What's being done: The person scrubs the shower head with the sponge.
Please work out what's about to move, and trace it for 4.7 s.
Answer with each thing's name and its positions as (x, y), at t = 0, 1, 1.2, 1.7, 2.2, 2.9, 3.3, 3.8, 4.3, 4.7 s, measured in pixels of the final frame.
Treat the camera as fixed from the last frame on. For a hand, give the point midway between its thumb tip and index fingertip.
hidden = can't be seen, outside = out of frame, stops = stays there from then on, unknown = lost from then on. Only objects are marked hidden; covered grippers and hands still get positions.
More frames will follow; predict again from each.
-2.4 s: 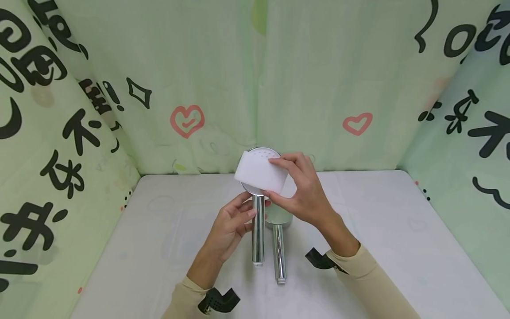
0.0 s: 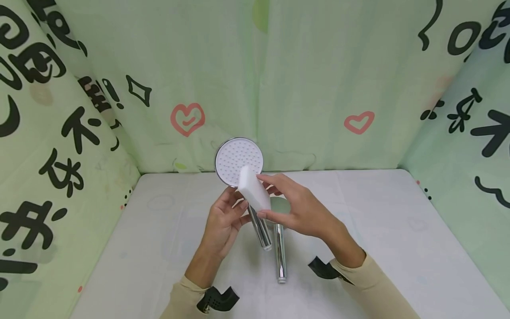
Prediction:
white rectangular sponge: (254, 191) (260, 212) (259, 221) (257, 201) (260, 194) (260, 210) (264, 227) (264, 225) (264, 201) (263, 195)
left hand: (254, 192) (242, 184) (243, 184) (251, 192) (256, 194) (253, 190) (254, 187) (250, 185) (252, 190) (251, 191)
right hand: (266, 197) (269, 215) (269, 221) (267, 204) (271, 197) (272, 210) (275, 224) (276, 222) (275, 202) (273, 198)

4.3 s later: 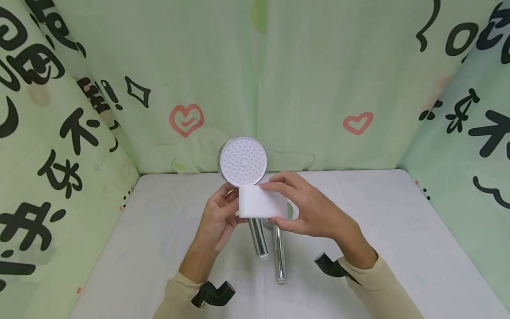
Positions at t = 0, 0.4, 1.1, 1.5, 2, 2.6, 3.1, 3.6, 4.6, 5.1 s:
white rectangular sponge: (263, 202) (261, 196) (264, 220) (266, 231) (267, 225) (264, 207) (265, 214) (267, 217) (261, 216) (257, 207)
left hand: (251, 191) (250, 192) (247, 187) (246, 187) (246, 186) (251, 191) (247, 186) (248, 187) (247, 182) (243, 181)
right hand: (273, 203) (271, 199) (275, 221) (277, 230) (275, 227) (271, 209) (273, 216) (275, 217) (270, 218) (268, 214)

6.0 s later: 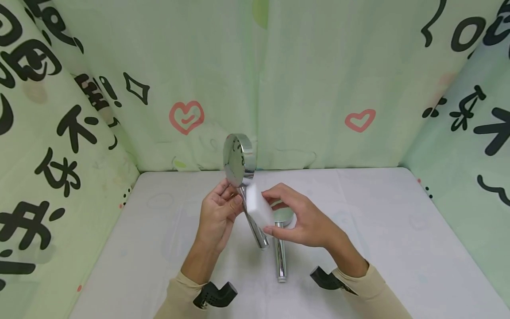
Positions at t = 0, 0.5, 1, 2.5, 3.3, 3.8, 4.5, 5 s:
chrome handheld shower head: (242, 186) (243, 187) (239, 184) (239, 187) (237, 182) (226, 174) (233, 179) (240, 184)
white rectangular sponge: (260, 207) (259, 204) (260, 217) (256, 203) (258, 212) (260, 222) (257, 214) (257, 205)
left hand: (249, 185) (250, 188) (246, 185) (245, 186) (242, 181) (233, 175) (239, 179) (246, 183)
right hand: (270, 212) (268, 211) (269, 221) (265, 210) (266, 210) (265, 220) (265, 209) (266, 203)

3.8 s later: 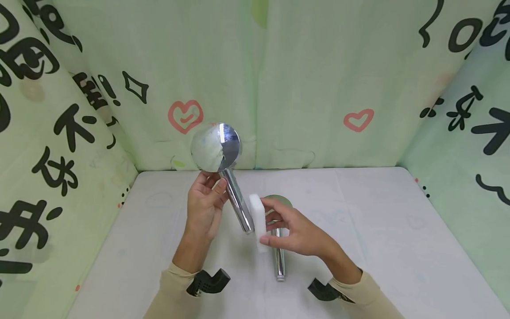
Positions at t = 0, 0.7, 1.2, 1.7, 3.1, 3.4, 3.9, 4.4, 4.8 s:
chrome handheld shower head: (226, 173) (232, 178) (239, 183) (229, 177) (236, 181) (233, 178) (239, 183) (242, 186) (239, 182)
white rectangular sponge: (259, 222) (256, 213) (256, 204) (258, 212) (271, 232) (274, 240) (274, 228) (271, 215) (272, 234)
left hand: (232, 174) (239, 179) (245, 182) (236, 177) (241, 179) (238, 177) (244, 183) stops
right hand: (265, 219) (264, 208) (265, 202) (268, 208) (272, 228) (275, 235) (275, 222) (275, 209) (272, 227)

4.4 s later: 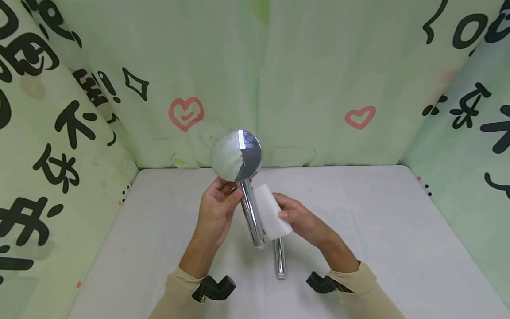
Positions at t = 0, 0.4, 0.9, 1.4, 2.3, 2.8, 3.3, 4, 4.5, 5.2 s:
chrome handheld shower head: (243, 183) (240, 180) (232, 179) (227, 179) (222, 193) (220, 200) (219, 211) (221, 221) (222, 225) (224, 225)
white rectangular sponge: (272, 213) (273, 232) (276, 247) (287, 242) (305, 220) (313, 219) (315, 219) (318, 217) (320, 220) (324, 220)
left hand: (248, 183) (246, 180) (237, 178) (232, 179) (228, 192) (227, 203) (225, 215) (227, 225) stops
right hand: (276, 207) (273, 225) (280, 243) (291, 237) (310, 214) (318, 214) (320, 213) (324, 211) (327, 211) (332, 211)

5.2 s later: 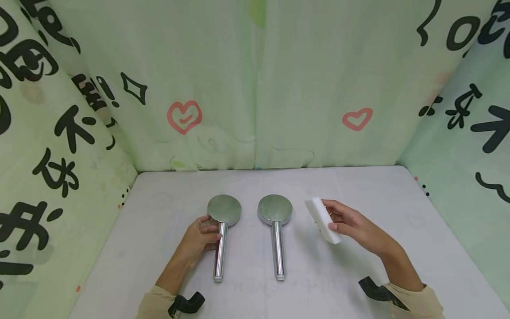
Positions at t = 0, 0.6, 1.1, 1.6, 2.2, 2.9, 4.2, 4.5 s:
white rectangular sponge: (322, 221) (322, 220) (325, 220) (327, 218) (335, 206) (322, 202) (314, 212) (317, 209)
left hand: (225, 224) (220, 223) (216, 221) (217, 213) (250, 219) (271, 230) (285, 236) (283, 236)
right hand: (329, 212) (329, 212) (331, 212) (334, 210) (342, 200) (330, 197) (321, 205) (324, 203)

